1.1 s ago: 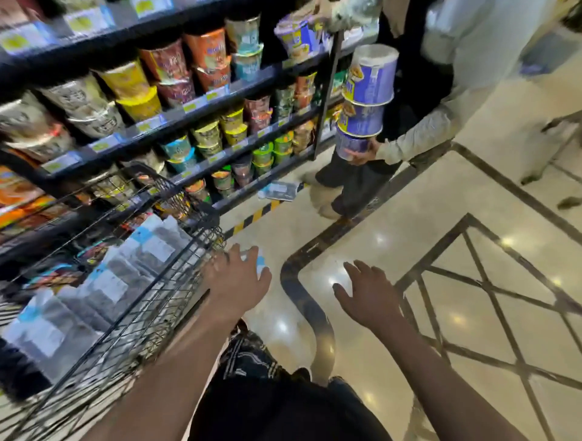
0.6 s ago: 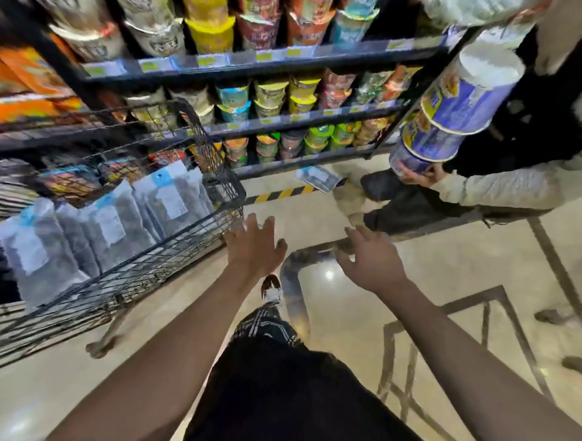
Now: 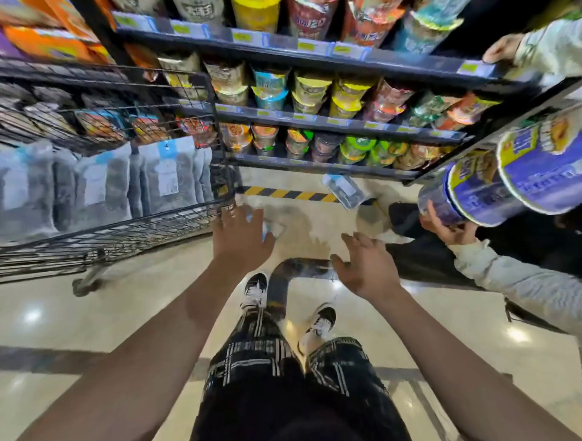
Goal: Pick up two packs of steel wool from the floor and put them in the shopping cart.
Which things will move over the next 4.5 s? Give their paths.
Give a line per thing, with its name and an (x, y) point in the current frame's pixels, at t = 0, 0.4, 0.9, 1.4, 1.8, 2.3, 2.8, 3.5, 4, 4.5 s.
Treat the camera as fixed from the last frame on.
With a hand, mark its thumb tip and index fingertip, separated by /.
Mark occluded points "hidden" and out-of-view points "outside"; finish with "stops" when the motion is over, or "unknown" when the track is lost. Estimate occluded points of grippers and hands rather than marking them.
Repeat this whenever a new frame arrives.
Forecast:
steel wool pack with blue and white label: (257, 223) (257, 223) (257, 223) (289, 219) (289, 225) (291, 233) (296, 245) (162, 291) (20, 227) (67, 168)
steel wool pack with blue and white label: (345, 190) (345, 190) (340, 190) (326, 207) (329, 211) (331, 227) (354, 232) (255, 266) (116, 194) (133, 155)
left hand: (266, 235)/(257, 217) (283, 231)/(273, 220) (263, 231)/(261, 219) (297, 223)/(289, 225) (291, 225)/(282, 231) (295, 231)/(289, 234) (298, 240)/(290, 243) (152, 291)/(158, 289) outside/(21, 220) (62, 149)/(67, 190)
right hand: (334, 259)/(345, 244) (328, 229)/(335, 219) (338, 197)/(344, 192) (327, 207)/(333, 206) (322, 214)/(332, 216) (333, 231)/(334, 231) (353, 232)/(355, 233) (260, 249)/(272, 253) (132, 189)/(155, 192) (145, 154)/(176, 166)

